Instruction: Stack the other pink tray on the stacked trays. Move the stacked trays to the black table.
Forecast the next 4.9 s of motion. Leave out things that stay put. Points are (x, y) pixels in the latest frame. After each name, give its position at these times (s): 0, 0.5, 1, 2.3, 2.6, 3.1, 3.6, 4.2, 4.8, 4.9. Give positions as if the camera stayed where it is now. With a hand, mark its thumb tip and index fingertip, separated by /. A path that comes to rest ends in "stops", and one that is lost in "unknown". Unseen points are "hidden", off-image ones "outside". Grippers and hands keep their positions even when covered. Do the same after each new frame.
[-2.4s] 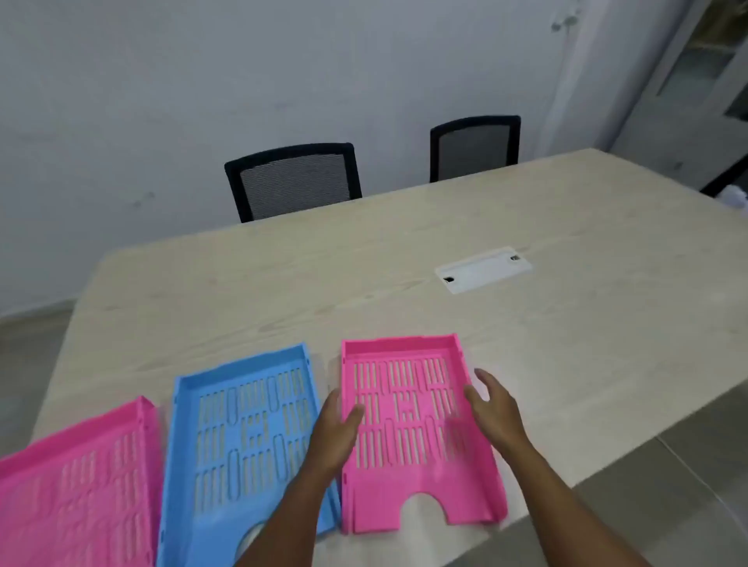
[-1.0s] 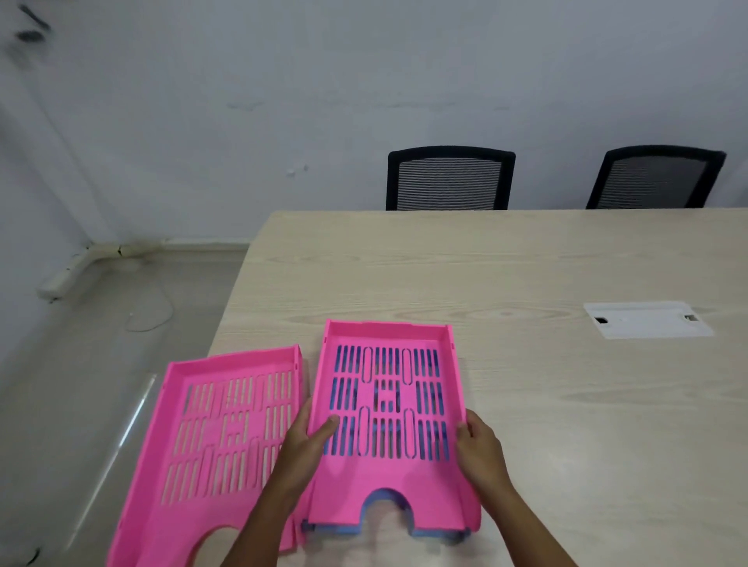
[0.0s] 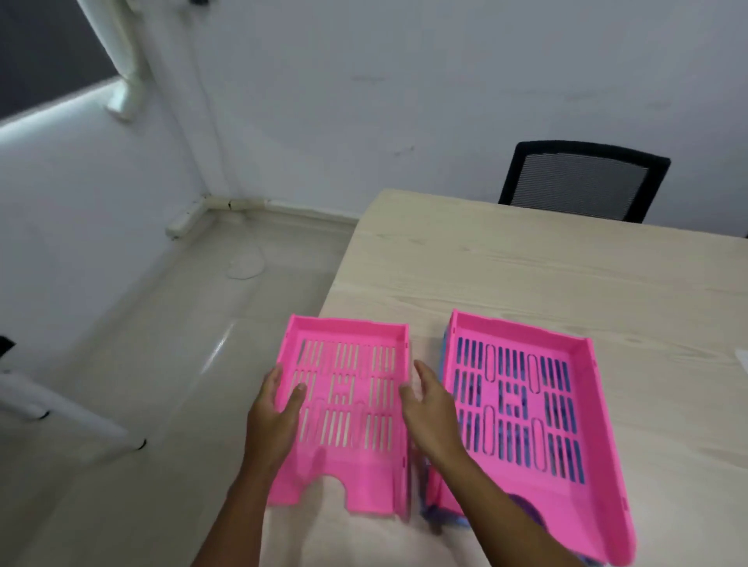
pink plastic tray: (520, 423) (520, 423) (520, 423) (520, 423) (514, 423) (366, 445) outside outside outside outside
pink plastic tray: (342, 409) (332, 397) (454, 366) (516, 410) (509, 410) (362, 431) outside outside outside outside
blue plastic tray: (510, 435) (510, 435) (510, 435) (510, 435) (515, 437) (370, 457) outside outside outside outside
left hand: (302, 389)/(283, 367) (272, 409)/(275, 396) (398, 377)/(384, 362) (463, 391)/(459, 384) (467, 414)/(464, 408) (317, 497)/(313, 478) outside outside outside outside
right hand: (407, 385)/(418, 361) (383, 398)/(393, 384) (548, 392)/(544, 361) (628, 431)/(611, 420) (612, 425)/(576, 432) (437, 408)/(414, 431) (75, 503)/(77, 529) outside outside outside

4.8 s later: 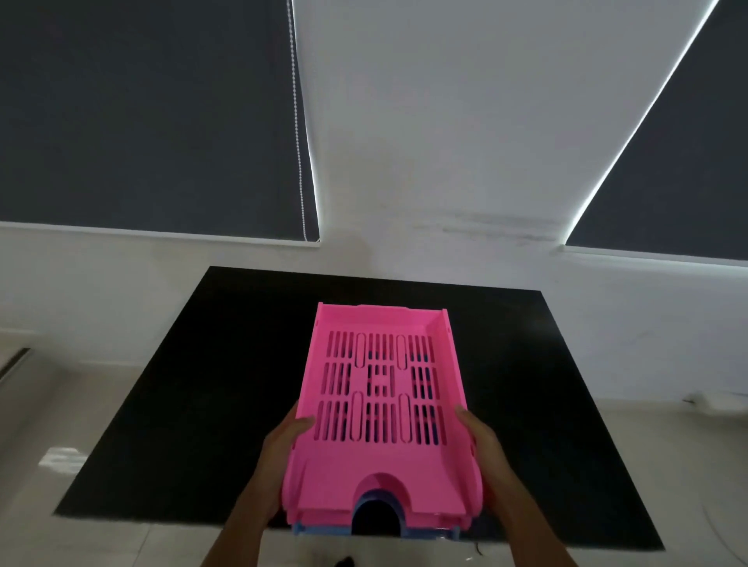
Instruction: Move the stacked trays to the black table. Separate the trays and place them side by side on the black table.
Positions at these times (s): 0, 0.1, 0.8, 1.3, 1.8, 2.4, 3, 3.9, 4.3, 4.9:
pink plastic tray: (380, 419) (375, 396) (365, 370) (365, 370) (365, 370) (365, 370) (368, 369) (211, 366) (224, 374) (228, 371)
pink plastic tray: (380, 407) (376, 387) (367, 363) (489, 349) (505, 392) stops
blue plastic tray: (379, 429) (374, 408) (364, 384) stops
left hand: (318, 426)/(327, 408) (315, 399)/(322, 381) (318, 333)/(320, 319) (455, 310)/(438, 298) (477, 366)/(469, 352) (474, 360)/(451, 339) (312, 347)/(308, 332) (146, 361)/(164, 349) (170, 372)/(178, 370) (315, 386)/(294, 351)
right hand: (453, 411)/(437, 414) (444, 386)/(429, 390) (429, 338)/(420, 322) (571, 334)/(564, 316) (584, 371)/(576, 356) (561, 352)/(561, 339) (429, 359)/(428, 346) (257, 362)/(267, 343) (262, 367)/(293, 349) (418, 385)/(461, 367)

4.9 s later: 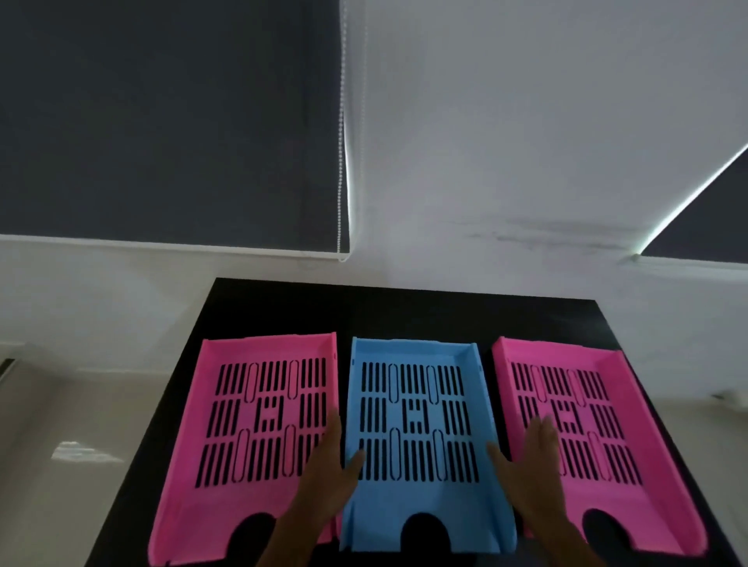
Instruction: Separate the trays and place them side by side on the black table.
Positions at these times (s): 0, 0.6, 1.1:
pink plastic tray: (259, 436) (290, 428) (314, 364)
pink plastic tray: (579, 437) (569, 433) (561, 381)
blue plastic tray: (417, 436) (436, 435) (441, 375)
left hand: (366, 451)/(335, 402) (374, 449)/(359, 404) (384, 382)/(370, 348)
right hand: (488, 443)/(535, 417) (510, 455)/(507, 466) (506, 393)/(503, 406)

